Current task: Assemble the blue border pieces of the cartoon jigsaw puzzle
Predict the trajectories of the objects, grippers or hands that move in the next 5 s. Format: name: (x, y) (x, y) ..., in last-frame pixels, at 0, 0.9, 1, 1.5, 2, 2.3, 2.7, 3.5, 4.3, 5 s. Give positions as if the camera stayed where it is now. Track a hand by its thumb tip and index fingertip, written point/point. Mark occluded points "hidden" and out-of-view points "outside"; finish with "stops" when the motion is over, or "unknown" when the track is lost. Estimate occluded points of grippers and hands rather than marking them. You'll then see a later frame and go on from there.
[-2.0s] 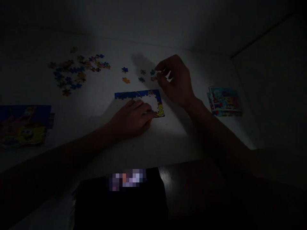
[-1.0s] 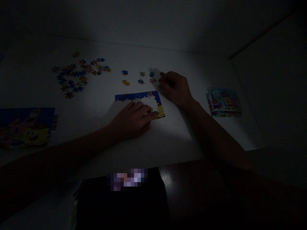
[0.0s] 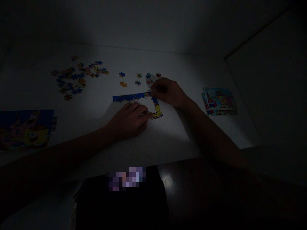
orange and blue jigsaw piece: (151, 90) (157, 88) (157, 87) hidden hidden hidden (158, 87) stops
left hand: (146, 120)/(150, 116) (133, 105)/(137, 100) (129, 102)/(130, 93) (125, 100)/(126, 95) (124, 99)/(127, 95) (124, 99)/(128, 95) (120, 96)/(124, 94) (116, 95)/(122, 94) (111, 92)/(118, 90) (118, 90)/(122, 86)
right hand: (149, 95)/(151, 90) (162, 86)/(159, 84) (158, 91)/(157, 88) (155, 121)/(149, 96) (157, 119)/(151, 97) (156, 86)/(158, 85) (173, 81)/(168, 79) (159, 90)/(159, 88) (166, 84)/(161, 81) (170, 80)/(162, 76)

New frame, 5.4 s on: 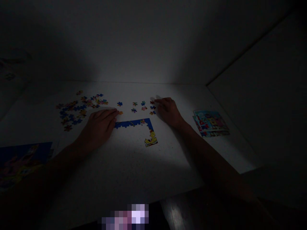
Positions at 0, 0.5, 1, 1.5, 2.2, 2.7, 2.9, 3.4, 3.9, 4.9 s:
dark red jigsaw piece: (153, 102) (156, 104) (158, 107) (156, 110) (138, 139) (139, 139) (139, 139) (141, 144) (142, 144) (129, 140)
left hand: (115, 120)/(119, 113) (115, 120)/(121, 113) (114, 120)/(121, 113) (114, 120)/(121, 113) (134, 140)/(136, 138) (136, 143)/(139, 135) (138, 141)/(138, 138) (139, 146)/(140, 143) (141, 147)/(141, 143) (128, 142)/(129, 141)
right hand: (158, 106)/(153, 101) (157, 107)/(155, 104) (159, 109)/(159, 107) (155, 112)/(156, 110) (141, 137)/(139, 139) (150, 132)/(144, 132) (153, 136)/(150, 134) (151, 145)/(149, 141) (150, 145)/(149, 142) (155, 111)/(153, 108)

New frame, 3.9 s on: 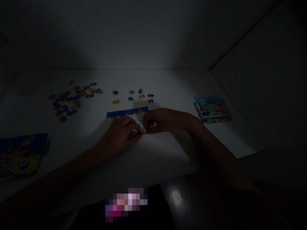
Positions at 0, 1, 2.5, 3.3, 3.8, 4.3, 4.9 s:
dark red jigsaw piece: (140, 133) (126, 129) hidden hidden hidden hidden hidden
left hand: (139, 136)/(139, 132) (125, 131)/(126, 131) (112, 105)/(115, 104) (111, 105)/(114, 105) (110, 106)/(115, 106) stops
right hand: (148, 133)/(146, 130) (153, 99)/(150, 96) (141, 96)/(139, 94) (155, 93)/(149, 92) (148, 97)/(144, 95) (150, 99)/(145, 96) (149, 100)/(146, 94)

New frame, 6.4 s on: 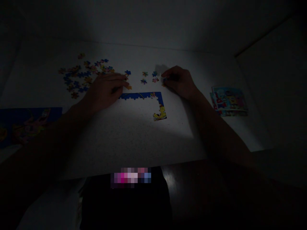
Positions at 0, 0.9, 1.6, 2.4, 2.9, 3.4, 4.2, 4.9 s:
left hand: (122, 87)/(129, 87) (122, 88)/(131, 87) (122, 89)/(130, 87) (129, 101)/(138, 99) (129, 102)/(138, 98) (129, 101)/(137, 97) (120, 90)/(128, 86) (119, 90)/(128, 85)

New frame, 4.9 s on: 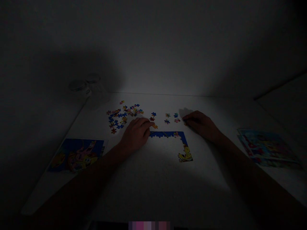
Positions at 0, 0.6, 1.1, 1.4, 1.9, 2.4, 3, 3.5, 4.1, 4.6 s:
left hand: (147, 128)/(155, 124) (140, 121)/(143, 114) (140, 124)/(143, 119) (135, 118)/(139, 114) (132, 115)/(137, 110) (137, 117)/(139, 113) (136, 118)/(138, 116) (143, 124)/(148, 122) (150, 130)/(155, 123) (152, 131)/(157, 125)

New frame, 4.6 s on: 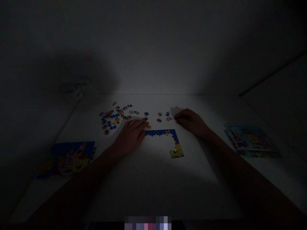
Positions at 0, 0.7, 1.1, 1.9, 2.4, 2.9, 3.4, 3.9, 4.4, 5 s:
left hand: (144, 131)/(149, 124) (144, 130)/(149, 125) (143, 130)/(149, 125) (144, 131)/(149, 126) (113, 118)/(114, 116) (113, 123)/(113, 122) (116, 118)/(118, 118) (135, 127)/(138, 125) (143, 134)/(143, 131) (146, 135)/(145, 131)

